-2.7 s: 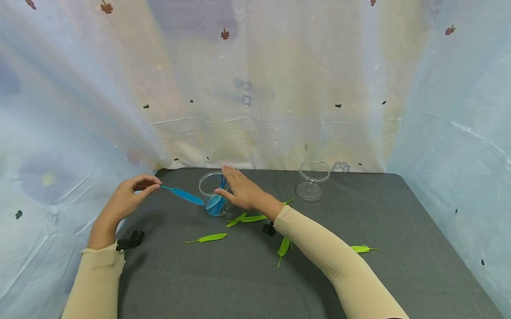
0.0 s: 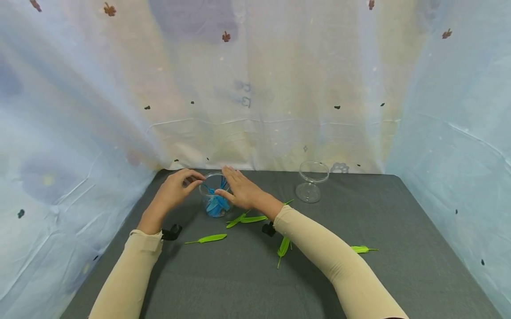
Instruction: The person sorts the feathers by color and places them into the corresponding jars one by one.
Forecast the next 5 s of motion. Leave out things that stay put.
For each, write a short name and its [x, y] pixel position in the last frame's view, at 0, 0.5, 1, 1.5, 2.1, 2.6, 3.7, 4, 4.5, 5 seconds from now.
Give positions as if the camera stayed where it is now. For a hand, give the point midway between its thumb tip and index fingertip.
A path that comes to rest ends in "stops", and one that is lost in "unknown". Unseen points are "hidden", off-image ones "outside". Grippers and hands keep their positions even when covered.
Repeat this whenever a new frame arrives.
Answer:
left hand: [198, 182] [193, 185] [196, 188] [196, 187] [189, 196] [188, 207] [190, 232] [189, 238] [188, 245] [186, 245]

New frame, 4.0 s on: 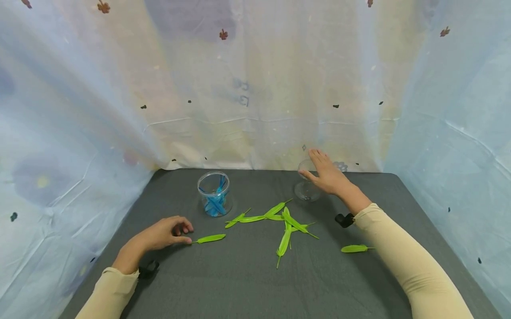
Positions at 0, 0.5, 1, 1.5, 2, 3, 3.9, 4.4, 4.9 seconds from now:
green feather: [209, 238] [209, 238] [209, 238] [210, 238] [210, 239] [225, 225] [253, 202] [269, 182] [282, 167]
left hand: [188, 239] [186, 246] [184, 246] [187, 245] [187, 245] [202, 228] [230, 195] [246, 181] [262, 164]

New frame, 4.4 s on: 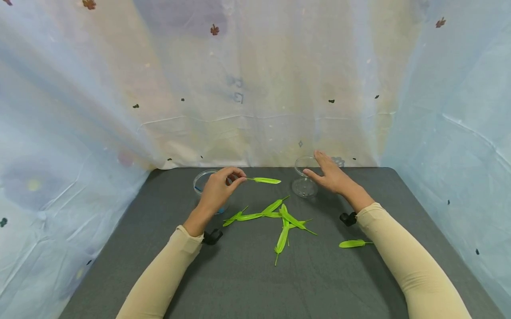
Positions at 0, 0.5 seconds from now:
green feather: [265, 180] [279, 165]
left hand: [242, 180] [258, 162]

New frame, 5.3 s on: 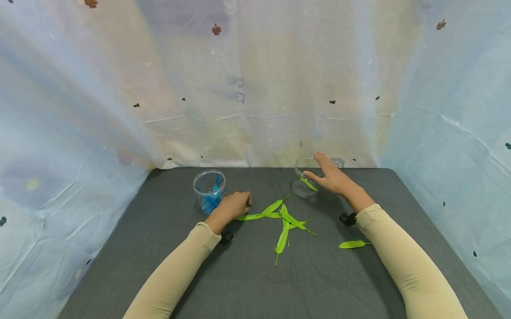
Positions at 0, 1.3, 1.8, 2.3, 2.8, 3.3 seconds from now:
small green feather: hidden [250, 202] [261, 191] [270, 175] [276, 165] [288, 165]
left hand: [247, 209] [253, 187] [256, 181] [257, 174] [262, 165] [274, 162]

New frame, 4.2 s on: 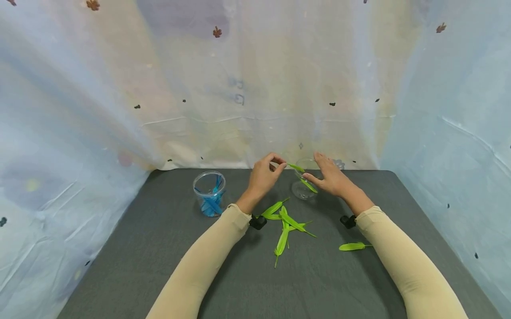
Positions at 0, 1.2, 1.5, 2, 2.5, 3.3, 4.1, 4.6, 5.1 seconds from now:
small green feather: [296, 167] [282, 193] [282, 193] [282, 193] hidden hidden [284, 168] [292, 160] [301, 167]
left hand: [283, 164] [283, 173] [283, 181] [286, 191] [285, 195] [284, 188] [282, 157] [284, 151] [293, 159]

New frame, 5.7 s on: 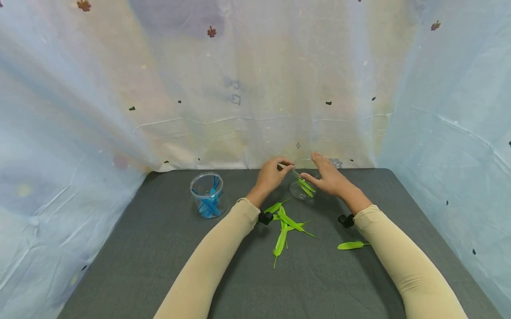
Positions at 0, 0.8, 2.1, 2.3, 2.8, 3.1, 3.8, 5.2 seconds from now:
green feather: [273, 208] [273, 208] [271, 211] [272, 211] [271, 212] [270, 212] hidden [268, 180]
left hand: [291, 166] [284, 188] [284, 203] [283, 203] [283, 204] [282, 204] [282, 193] [270, 163]

